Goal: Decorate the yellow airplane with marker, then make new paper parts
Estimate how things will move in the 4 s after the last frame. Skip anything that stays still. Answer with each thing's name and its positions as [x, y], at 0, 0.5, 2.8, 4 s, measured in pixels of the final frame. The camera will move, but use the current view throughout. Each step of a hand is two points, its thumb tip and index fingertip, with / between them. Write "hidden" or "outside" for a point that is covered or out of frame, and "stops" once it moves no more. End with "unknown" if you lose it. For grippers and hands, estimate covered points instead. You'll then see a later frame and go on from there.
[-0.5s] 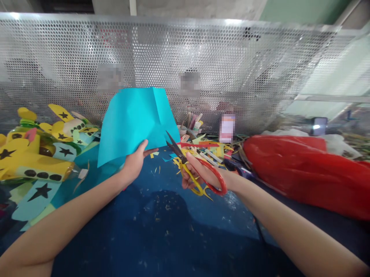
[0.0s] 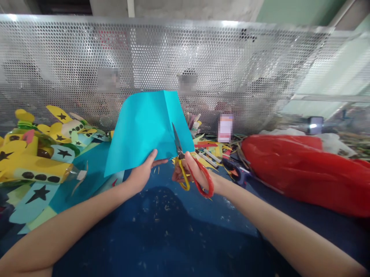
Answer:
turquoise paper sheet: [148, 129] hidden [146, 134] [148, 150]

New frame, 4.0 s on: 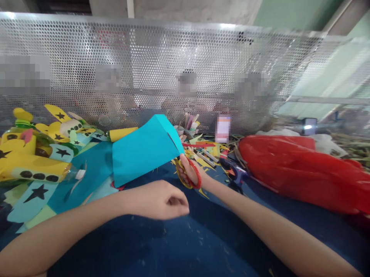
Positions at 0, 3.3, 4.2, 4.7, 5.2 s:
turquoise paper sheet: [147, 149] [138, 174] [139, 181] [137, 186] [139, 191]
scissors with red and yellow handles: [186, 166] [211, 174] [196, 176] [187, 181] [190, 184]
left hand: [190, 213]/[189, 217] [130, 137]/[143, 121] [134, 141]/[149, 124] [130, 146]/[148, 125] [128, 146]/[147, 124]
right hand: [176, 153]/[182, 171] [207, 163]/[212, 188] [185, 165]/[192, 191] [179, 174]/[188, 199] [182, 173]/[187, 202]

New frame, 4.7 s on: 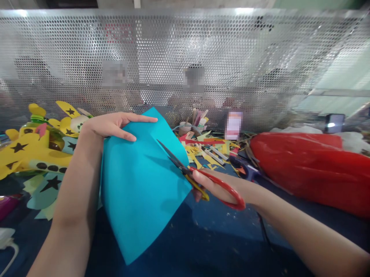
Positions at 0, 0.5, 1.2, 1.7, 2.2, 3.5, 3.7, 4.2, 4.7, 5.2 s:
turquoise paper sheet: [145, 180] [148, 185] [147, 187] [147, 189] [147, 189] [146, 189] [145, 189] [144, 188] [141, 188] [138, 192]
scissors with red and yellow handles: [197, 177] [200, 180] [197, 181] [196, 181] [194, 180] hidden hidden [189, 181] [186, 182] [183, 186]
left hand: [138, 140]/[157, 120] [136, 140]/[155, 118] [138, 142]/[159, 120] [137, 143]/[159, 120] [136, 143]/[158, 120] [137, 142]/[158, 121] [137, 142]/[158, 120] [137, 143]/[157, 122] [138, 144]/[157, 125] [140, 147]/[158, 129]

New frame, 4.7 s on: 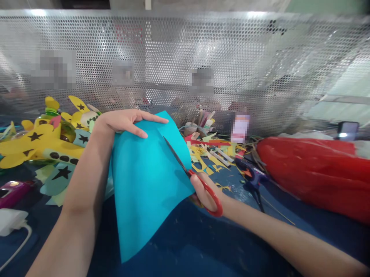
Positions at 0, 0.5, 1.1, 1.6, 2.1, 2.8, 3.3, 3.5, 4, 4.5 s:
turquoise paper sheet: [149, 180] [147, 183] [149, 186] [151, 187] [152, 184] [152, 185] [154, 192] [155, 194] stops
scissors with red and yellow handles: [194, 177] [191, 181] [194, 183] [195, 184] [197, 181] [197, 180] [199, 181] stops
left hand: [149, 137]/[167, 121] [150, 140]/[168, 125] [154, 143]/[174, 126] [154, 143]/[176, 123] [155, 140]/[172, 123] [154, 138]/[170, 121] [157, 143]/[176, 125] [160, 146]/[180, 126] [162, 148]/[182, 126] [162, 149]/[183, 126]
right hand: [189, 173]/[196, 195] [189, 177]/[195, 199] [194, 182]/[197, 201] [195, 183]/[199, 203] [192, 179]/[197, 199] [194, 178]/[201, 201] unknown

